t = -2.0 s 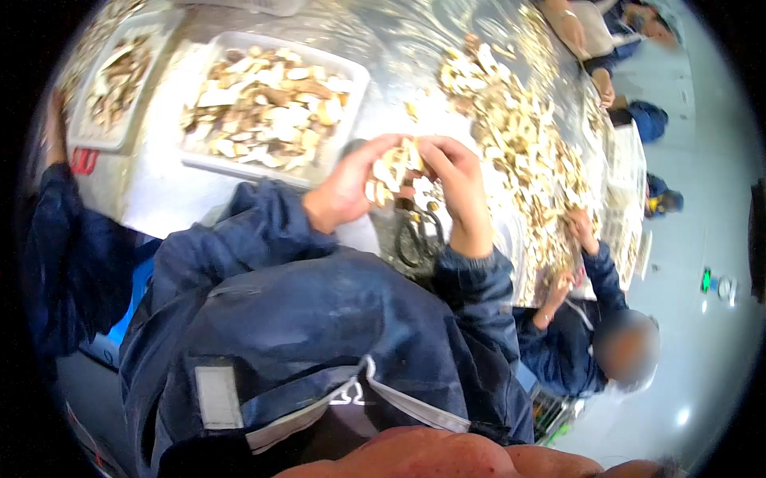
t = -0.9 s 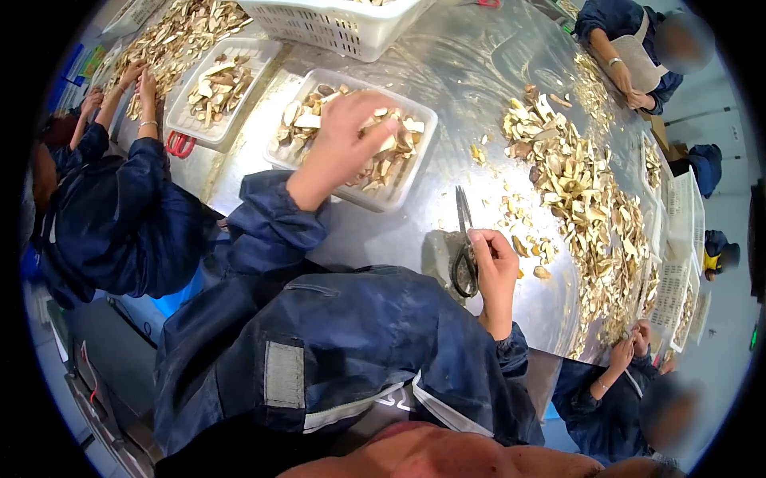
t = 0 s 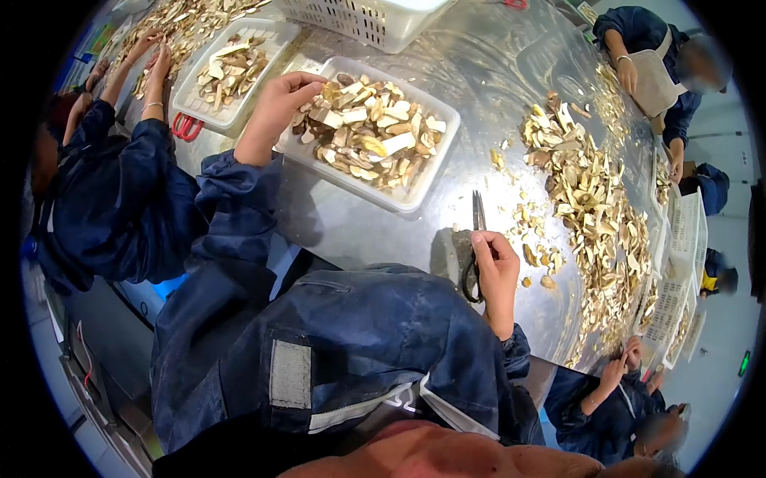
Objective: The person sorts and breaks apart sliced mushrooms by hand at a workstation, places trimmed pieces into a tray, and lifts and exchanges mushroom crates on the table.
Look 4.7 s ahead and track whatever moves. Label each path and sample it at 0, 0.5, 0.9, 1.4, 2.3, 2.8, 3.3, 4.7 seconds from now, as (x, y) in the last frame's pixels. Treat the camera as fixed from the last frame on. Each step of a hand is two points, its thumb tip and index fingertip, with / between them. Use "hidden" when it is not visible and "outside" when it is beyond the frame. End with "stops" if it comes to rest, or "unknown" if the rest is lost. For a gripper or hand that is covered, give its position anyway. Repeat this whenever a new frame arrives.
small brown mushroom piece: hidden hidden (423, 184) (478, 205) (480, 209) stops
left hand: (319, 84)/(323, 82) (344, 111)/(350, 107) (411, 184)/(416, 175) (320, 99)/(323, 89) (327, 90)/(327, 88) (433, 202)/(438, 190) (336, 103)/(339, 94) (346, 248)/(350, 236)
right hand: (477, 236)/(473, 239) (466, 231)/(459, 233) (445, 194)/(439, 176) (482, 213)/(482, 203) unknown

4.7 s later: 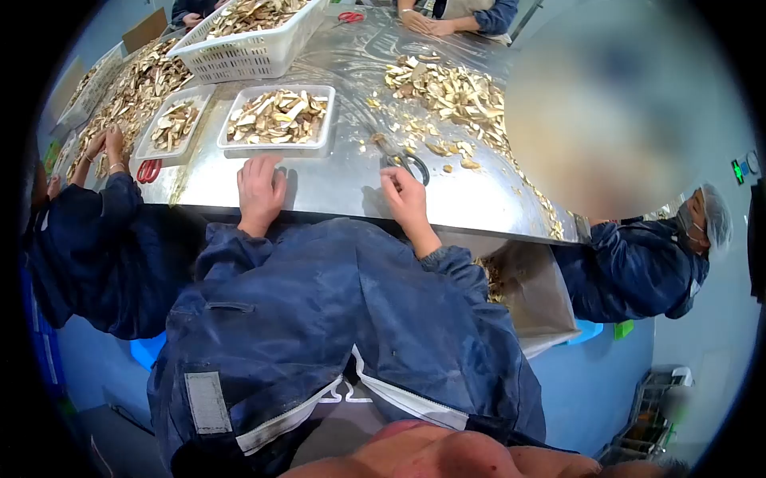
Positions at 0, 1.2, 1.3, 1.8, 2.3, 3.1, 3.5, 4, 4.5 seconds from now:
bunch of pale mushroom slices: hidden hidden hidden hidden (376, 114) (357, 124) (358, 129) (357, 122) (356, 128)
left hand: (279, 175)/(278, 161) (384, 140)/(390, 139) (379, 136)/(385, 136) (375, 132)/(381, 130) (362, 108)/(381, 113) (359, 116)/(369, 117) (358, 117)/(371, 118) (354, 108)/(368, 109) (359, 112)/(372, 114)
right hand: (384, 179)/(384, 175) (417, 65)/(423, 59) (415, 70)/(419, 65) (429, 101)/(424, 105) (384, 119)/(383, 109) (400, 101)/(401, 105) (399, 108)/(403, 107) (382, 104)/(382, 107) (392, 112)/(396, 115)

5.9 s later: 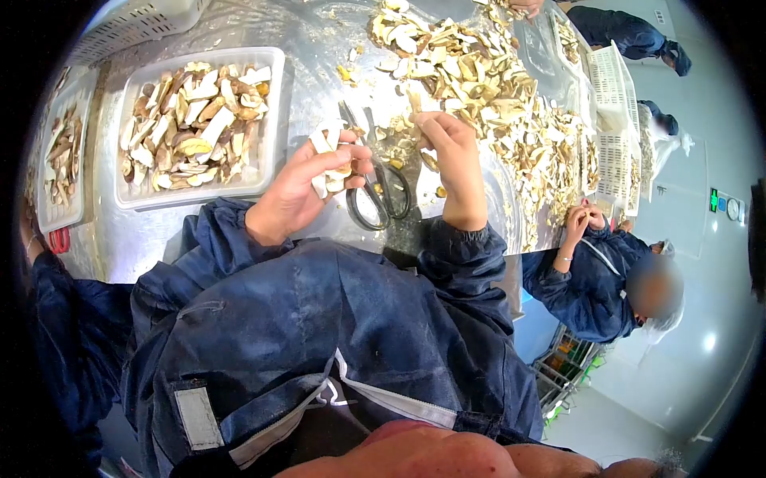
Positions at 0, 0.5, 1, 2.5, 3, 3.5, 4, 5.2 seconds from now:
left hand: (343, 150)/(355, 137) (337, 146)/(356, 137) (327, 138)/(358, 133) (320, 135)/(346, 130) (316, 129)/(351, 129) (332, 148)/(352, 137) (326, 135)/(350, 130) (314, 122)/(346, 120)
right hand: (421, 117)/(413, 124) (428, 88)/(434, 77) (421, 94)/(417, 94) (380, 129)/(386, 125) (405, 122)/(405, 120) (427, 119)/(431, 112) (401, 100)/(405, 98) (384, 82)/(387, 79)

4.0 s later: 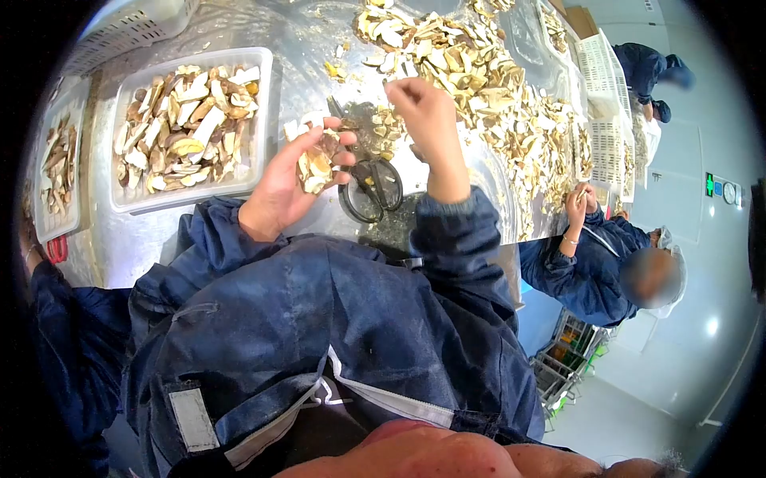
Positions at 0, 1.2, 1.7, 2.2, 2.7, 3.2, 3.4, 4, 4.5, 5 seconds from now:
left hand: (315, 128)/(339, 123) (303, 117)/(334, 114) (308, 124)/(334, 120) (311, 126)/(337, 123) (309, 125)/(336, 120) (317, 130)/(343, 127) (314, 128)/(340, 124) (317, 131)/(343, 128) (336, 148)/(349, 131) (343, 162)/(345, 131)
right hand: (388, 92)/(392, 91) (370, 75)/(373, 72) (380, 80)/(386, 81) (410, 68)/(420, 69) (372, 95)/(377, 82) (437, 114)/(448, 113) (426, 87)/(443, 89) (418, 119)/(410, 115) (368, 163)/(366, 151) (352, 170)/(355, 163)

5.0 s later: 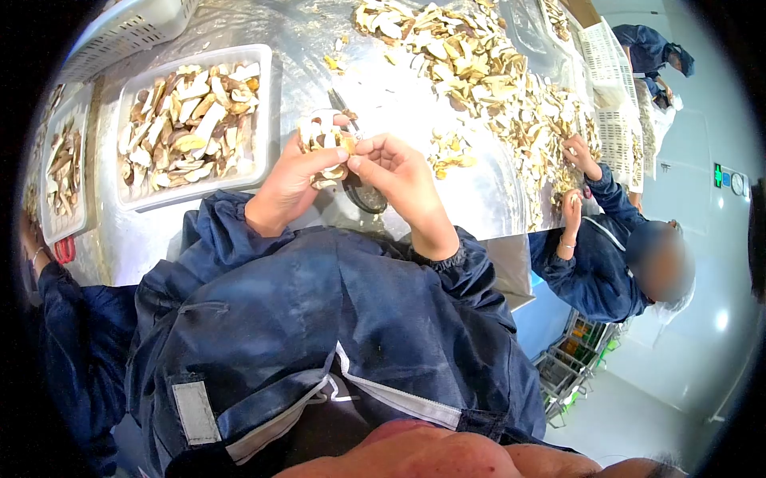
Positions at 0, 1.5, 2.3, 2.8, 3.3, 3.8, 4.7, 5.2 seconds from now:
left hand: (344, 151)/(345, 121) (347, 156)/(346, 123) (336, 145)/(343, 123) (330, 131)/(343, 116) (327, 130)/(343, 120) (326, 128)/(340, 116) (309, 115)/(344, 110) (330, 131)/(343, 116)
right hand: (353, 160)/(356, 152) (357, 148)/(354, 141) (414, 106)/(420, 105) (391, 111)/(385, 112) (430, 45)/(438, 31) (400, 91)/(405, 82) (426, 73)/(433, 59) (410, 74)/(411, 64)

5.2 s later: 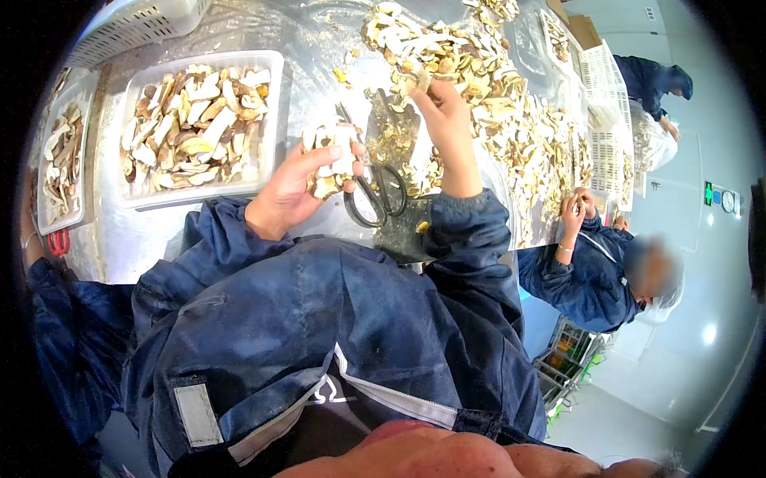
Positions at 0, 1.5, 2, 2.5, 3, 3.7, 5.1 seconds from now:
bunch of pale mushroom slices: (330, 158) (238, 148) hidden hidden hidden hidden hidden
white and yellow mushroom slice: hidden (373, 107) (388, 156) (388, 192) (388, 188) (368, 173) (336, 163)
left hand: (340, 146)/(352, 132) (265, 150)/(263, 105) (181, 113)/(163, 77) (383, 191)/(375, 200) (391, 188)/(380, 197) (371, 171)/(366, 184) (356, 164)/(352, 159)
right hand: (416, 94)/(418, 83) (373, 119)/(392, 113) (398, 172)/(407, 153) (388, 207)/(392, 190) (394, 189)/(388, 191) (397, 170)/(396, 165) (375, 155)/(372, 158)

